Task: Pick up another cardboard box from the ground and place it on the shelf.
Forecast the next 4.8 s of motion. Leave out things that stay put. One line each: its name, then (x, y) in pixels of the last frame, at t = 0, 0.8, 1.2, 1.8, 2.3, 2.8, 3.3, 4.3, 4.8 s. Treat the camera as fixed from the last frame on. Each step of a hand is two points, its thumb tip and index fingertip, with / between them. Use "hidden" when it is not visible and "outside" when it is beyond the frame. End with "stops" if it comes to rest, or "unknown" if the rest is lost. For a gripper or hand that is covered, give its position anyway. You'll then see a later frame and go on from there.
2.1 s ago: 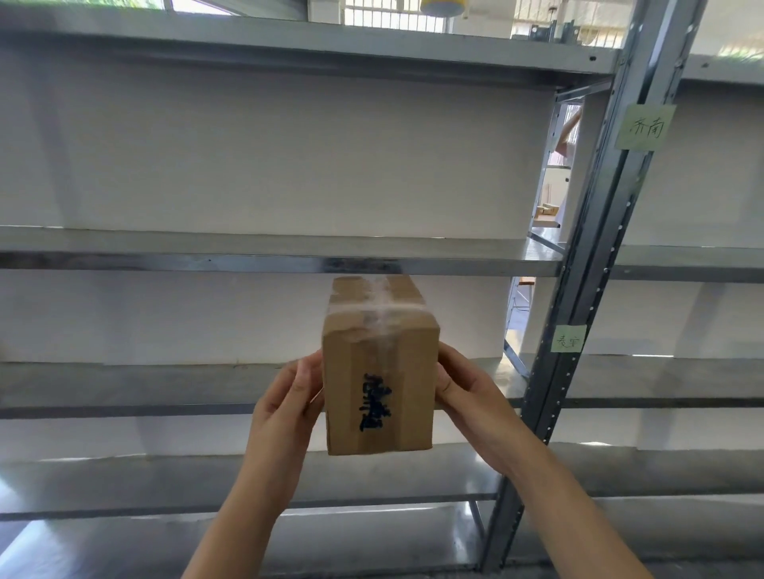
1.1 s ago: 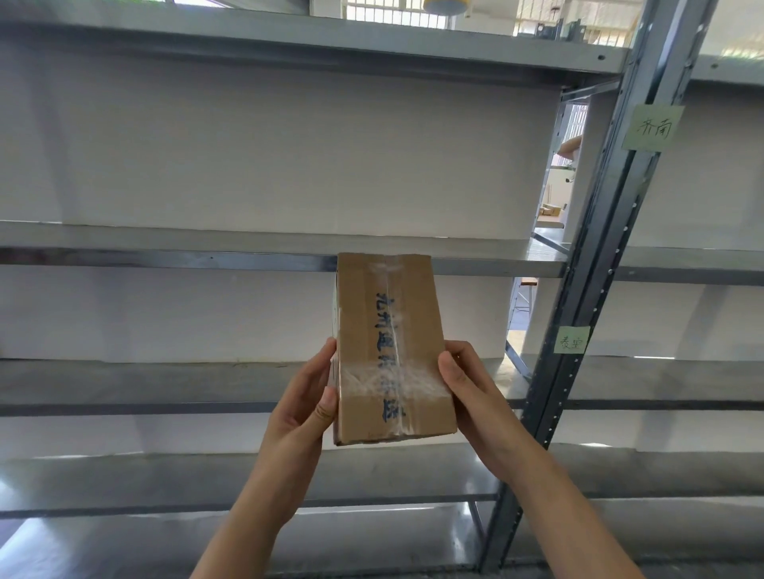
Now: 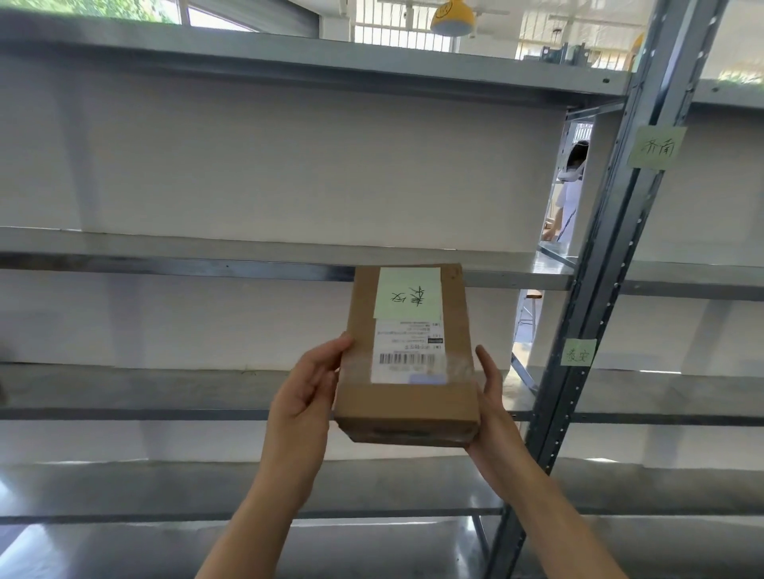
brown cardboard box with green note and shipping label: (407, 356) (422, 380) (401, 356) (390, 322) (419, 331) (412, 321) (373, 294) (347, 313) (274, 330)
left hand: (330, 377)/(346, 340) (402, 445)/(313, 314) (409, 424)/(311, 340) (315, 363)/(311, 361) (350, 389)/(290, 302) (392, 420)/(338, 328) (394, 402)/(318, 348) (281, 347)/(295, 317) (199, 389)/(203, 343)
right hand: (464, 371)/(473, 342) (496, 362)/(465, 362) (503, 344)/(449, 338) (480, 331)/(447, 317) (528, 305)/(483, 305) (510, 270)/(492, 277) (453, 266)/(445, 242) (414, 294)/(401, 280) (337, 299)/(323, 285)

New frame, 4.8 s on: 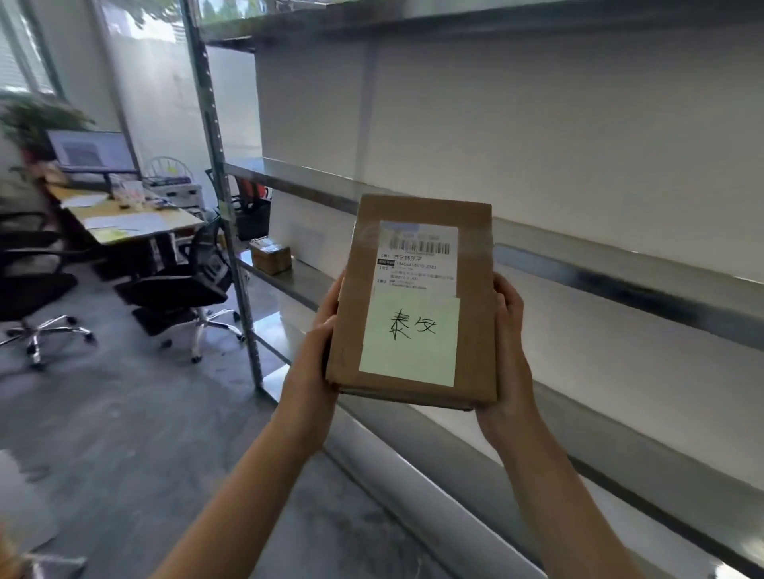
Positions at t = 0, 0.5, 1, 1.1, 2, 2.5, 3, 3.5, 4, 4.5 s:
brown cardboard box with green note and shipping label: (414, 302) (289, 336) (142, 281) (115, 269) (89, 189) (129, 184) (140, 177) (169, 177) (177, 173) (184, 169)
left hand: (338, 327)/(359, 291) (219, 374)/(234, 329) (76, 316)/(96, 288) (54, 301)/(74, 278) (46, 198)/(54, 188) (93, 192)/(105, 186) (108, 179)/(114, 171) (139, 171)/(155, 167) unknown
right hand: (492, 294)/(479, 274) (352, 316)/(341, 299) (197, 258)/(188, 246) (167, 247)/(158, 234) (131, 182)/(122, 175) (160, 175)/(155, 170) (173, 175)/(175, 171) (195, 175)/(198, 176) unknown

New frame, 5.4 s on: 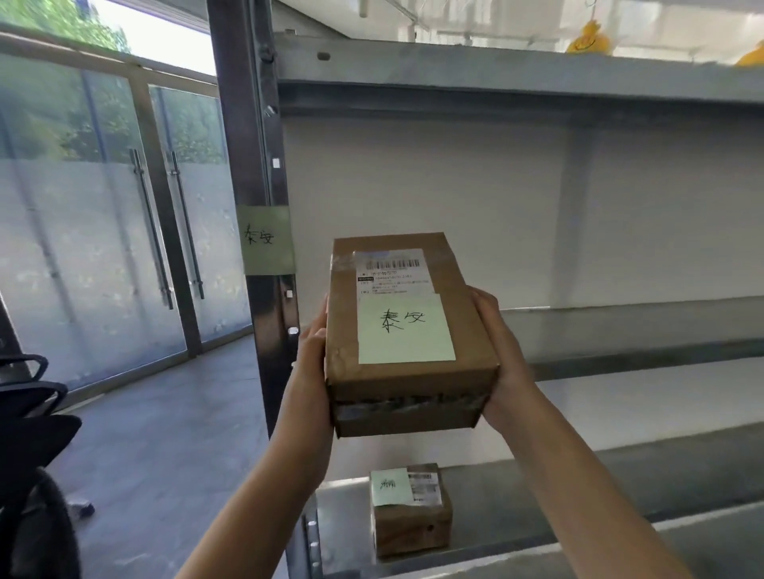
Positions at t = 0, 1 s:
brown cardboard box with green note and shipping label: (406, 334) (397, 316)
left hand: (323, 327)/(351, 315) (342, 275)/(364, 297)
right hand: (464, 291)/(444, 289) (441, 297)/(424, 304)

